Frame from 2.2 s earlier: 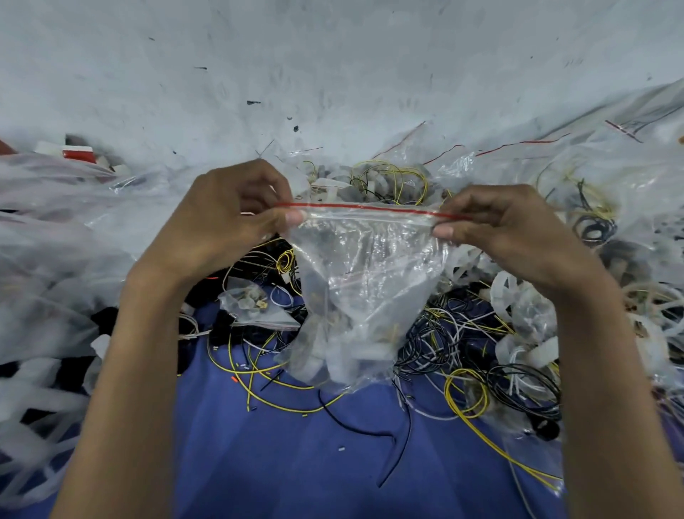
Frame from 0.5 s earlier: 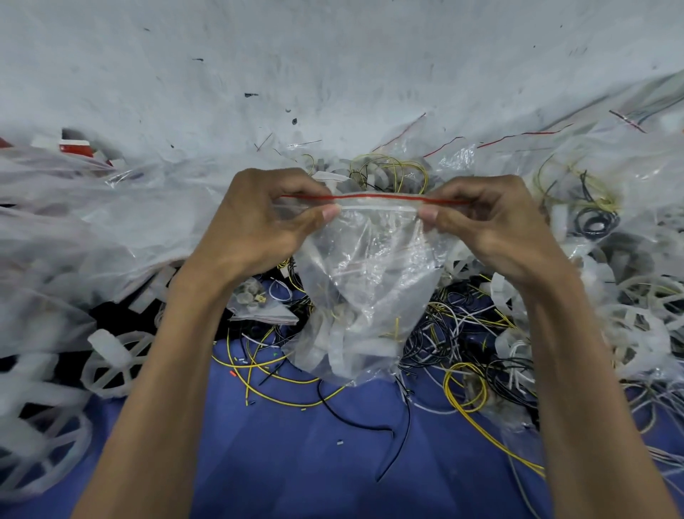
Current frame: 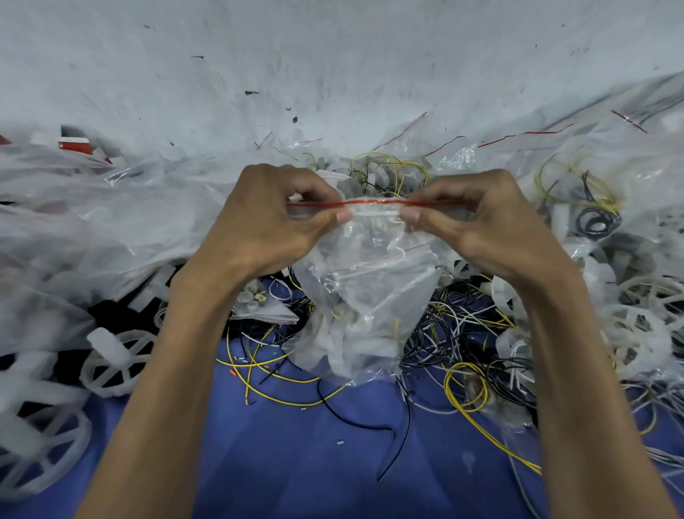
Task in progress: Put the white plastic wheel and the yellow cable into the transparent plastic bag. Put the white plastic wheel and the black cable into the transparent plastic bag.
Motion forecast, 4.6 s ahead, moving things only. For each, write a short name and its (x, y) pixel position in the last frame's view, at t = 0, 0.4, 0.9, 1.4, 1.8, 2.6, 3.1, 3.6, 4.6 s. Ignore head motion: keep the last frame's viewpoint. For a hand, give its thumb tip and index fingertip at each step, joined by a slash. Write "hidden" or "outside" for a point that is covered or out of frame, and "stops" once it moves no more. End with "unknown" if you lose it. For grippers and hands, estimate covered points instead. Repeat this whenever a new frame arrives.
filled clear zip bag with red seal: (363, 291) (366, 293) (362, 291) (357, 291) (353, 284) (466, 149) (503, 168) (522, 173) (522, 173)
clear zip bag with red seal: hidden hidden hidden hidden hidden hidden (198, 228) (193, 236) (296, 266)
left hand: (352, 207)/(348, 207) (366, 208)/(364, 201) (360, 203)/(363, 188) (336, 206)/(334, 211) (359, 244)/(350, 211) (292, 188)/(277, 176) (219, 255)/(199, 227) (217, 247)/(174, 238) (268, 292)/(284, 275)
right hand: (398, 213)/(397, 209) (375, 218)/(374, 210) (378, 194)/(377, 202) (381, 195)/(384, 205) (398, 202)/(435, 182) (472, 140)/(512, 115) (487, 194)/(503, 185) (434, 186)/(445, 185) (377, 243)/(370, 237)

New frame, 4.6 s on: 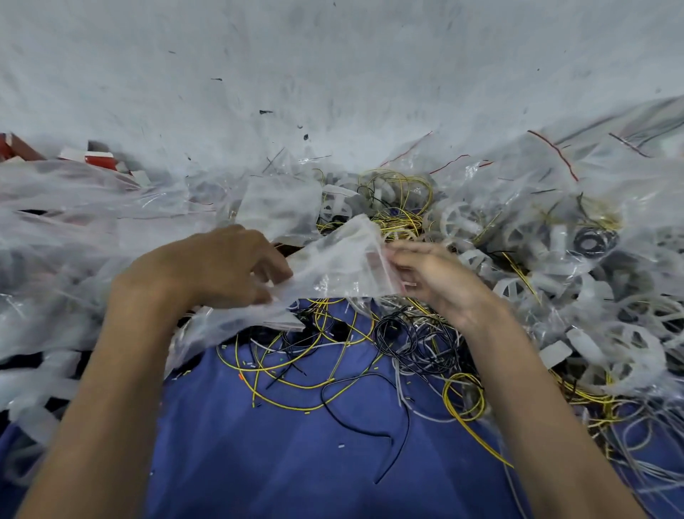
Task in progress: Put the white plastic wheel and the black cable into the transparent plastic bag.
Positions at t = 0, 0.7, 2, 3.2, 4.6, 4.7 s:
clear zip bag with red seal: (305, 278) (255, 345) (292, 317) (278, 320) (246, 287) (219, 283)
white plastic spoked wheel: (398, 243) (398, 243) (407, 226) (364, 284) hidden hidden
left hand: (278, 302)/(293, 287) (279, 248)/(295, 267) (315, 293)/(331, 248) (350, 279)/(374, 228) (349, 267)/(402, 240) (343, 265)/(395, 237)
right hand: (380, 258)/(374, 253) (330, 302)/(317, 302) (431, 220)/(420, 222) (356, 289)/(340, 268) (337, 309)/(328, 309) (336, 313)/(337, 317)

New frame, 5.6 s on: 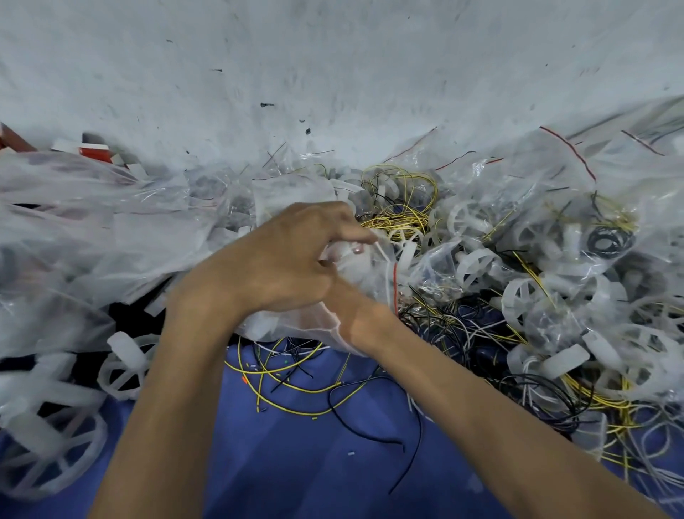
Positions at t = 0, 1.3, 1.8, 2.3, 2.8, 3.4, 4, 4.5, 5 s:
clear zip bag with red seal: (305, 319) (304, 313) (307, 324) (328, 339) (321, 341) (375, 365) (288, 362) (253, 336) (253, 333)
white plastic spoked wheel: hidden (262, 335) (276, 335) (293, 346) (289, 347) (263, 369) (237, 390) (211, 390) (210, 388)
white plastic spoked wheel: hidden (417, 220) (387, 263) hidden hidden hidden hidden (263, 345) (261, 343)
small clear packet of parts: (436, 270) (436, 270) (436, 270) (436, 270) (436, 270) (436, 270) (436, 270) (424, 255) (414, 244)
left hand: (319, 254)/(385, 232) (310, 261)/(349, 255) (323, 270)/(353, 254) (362, 289)/(390, 275) (359, 282)/(389, 269) (375, 306)/(414, 295) (329, 298)/(357, 268) (264, 260)/(283, 235) (265, 259)/(282, 229)
right hand: (324, 296)/(307, 280) (423, 207)/(424, 201) (368, 243)/(357, 244) (350, 313)/(354, 310) (335, 322)/(326, 306) (345, 317)/(331, 304) (300, 328)/(285, 313) (375, 259)/(369, 240) (412, 265)/(430, 252)

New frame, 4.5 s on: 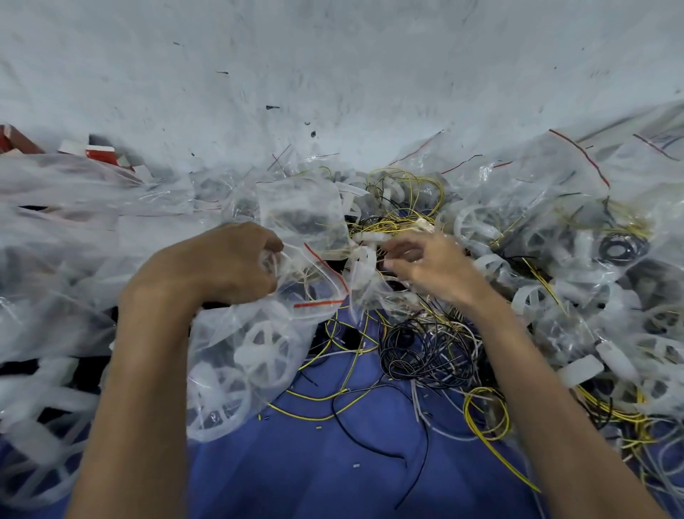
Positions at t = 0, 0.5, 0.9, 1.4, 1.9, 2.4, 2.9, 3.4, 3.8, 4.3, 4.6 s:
clear zip bag with red seal: (256, 342) (257, 339) (261, 342) (286, 345) (245, 355) stops
white plastic spoked wheel: (214, 398) (213, 397) (218, 401) (239, 398) (211, 398) stops
coiled black cable: (414, 349) (414, 349) (415, 351) (423, 258) (428, 236) (452, 280) (475, 259) (482, 187) (479, 229) (409, 218) (426, 255)
left hand: (269, 264)/(288, 239) (270, 263)/(287, 232) (287, 271)/(303, 240) (357, 271)/(358, 241) (401, 253)/(394, 267) (385, 271)/(384, 267) (399, 268)/(387, 228) (467, 285)/(426, 285) (391, 254)/(383, 255) (375, 218)/(378, 228) (411, 252)/(394, 255)
right hand: (381, 264)/(375, 244) (418, 270)/(437, 256) (399, 343)/(388, 317) (427, 222)/(428, 235) (434, 201)/(436, 202) (457, 264)/(456, 254) (486, 236)/(481, 234) (510, 161)/(510, 162) (493, 207)/(496, 200) (426, 293)/(418, 255) (391, 235)/(383, 223)

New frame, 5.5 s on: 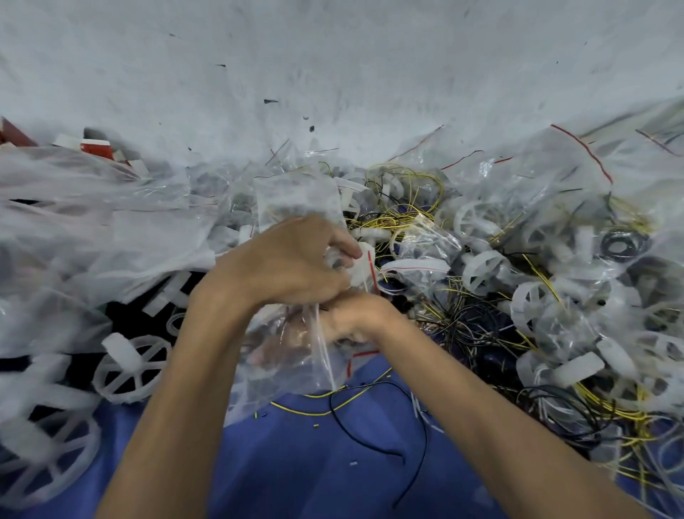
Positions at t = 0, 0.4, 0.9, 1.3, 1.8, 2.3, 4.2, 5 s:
clear zip bag with red seal: (289, 353) (282, 343) (281, 337) (291, 335) (290, 337) (286, 328) (295, 400) (294, 389)
white plastic spoked wheel: (222, 396) (230, 397) (230, 393) (240, 391) (238, 394) (235, 395) (227, 472) (220, 474)
coiled black cable: (280, 337) (266, 343) (266, 348) (271, 350) (266, 354) (269, 349) (248, 422) (246, 423)
coiled white cable: hidden hidden (430, 368) (413, 342) (436, 212) (479, 221) (294, 359) hidden
left hand: (342, 268)/(374, 249) (330, 261)/(357, 241) (323, 254)/(345, 234) (334, 259)/(353, 240) (341, 246)/(348, 239) (310, 220)/(324, 207) (340, 301)/(318, 313) (336, 303)/(323, 311)
right hand: (290, 342)/(285, 322) (286, 336)/(288, 344) (418, 361)/(409, 340) (407, 328)/(403, 321) (452, 220)/(448, 223) (458, 219)/(447, 223) (340, 353)/(326, 329) (469, 395)/(472, 390)

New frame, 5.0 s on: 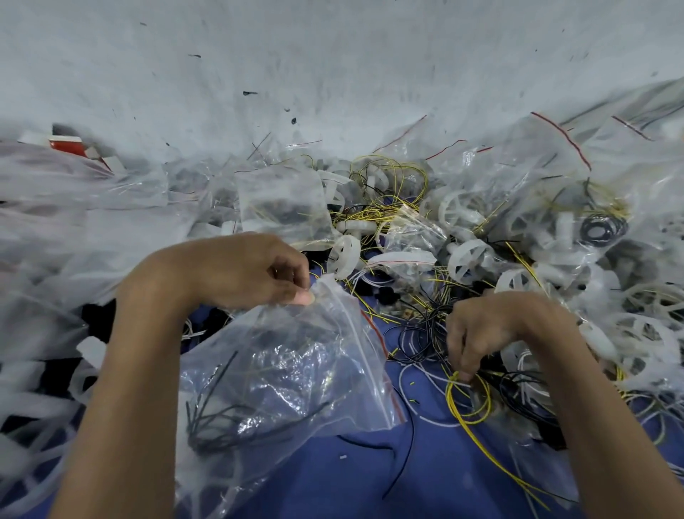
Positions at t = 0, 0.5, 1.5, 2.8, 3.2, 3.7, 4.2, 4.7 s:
clear zip bag with red seal: (278, 385) (284, 381) (299, 385) (279, 388) (255, 387) (260, 355) (276, 340) (285, 330)
white plastic spoked wheel: (203, 476) (211, 476) (172, 423) (203, 493) (199, 479) (210, 469) (261, 428) (273, 416)
white plastic spoked wheel: hidden hidden hidden hidden (182, 429) (191, 418) (218, 388) (227, 385)
coiled black cable: (230, 423) (232, 423) (273, 422) (224, 429) (209, 410) (225, 403) (256, 371) (263, 361)
coiled yellow cable: (468, 398) (444, 238) (381, 205) (235, 376) (223, 370) (230, 386) (271, 349) (279, 343)
small black round part: (387, 295) (387, 295) (387, 295) (387, 295) (387, 295) (388, 291) (389, 288) (374, 238)
left hand: (319, 297)/(306, 305) (335, 270)/(334, 276) (418, 206)/(386, 252) (367, 249)/(336, 274) (331, 247)/(312, 265) (318, 210)/(297, 233) (295, 180)/(273, 213) (316, 205)/(305, 218)
right hand: (456, 382)/(459, 377) (458, 222)/(448, 217) (391, 229)/(376, 241) (329, 340)/(322, 339) (340, 331)/(336, 327) (328, 298)/(315, 298) (383, 296)/(378, 288) (376, 237)/(359, 227)

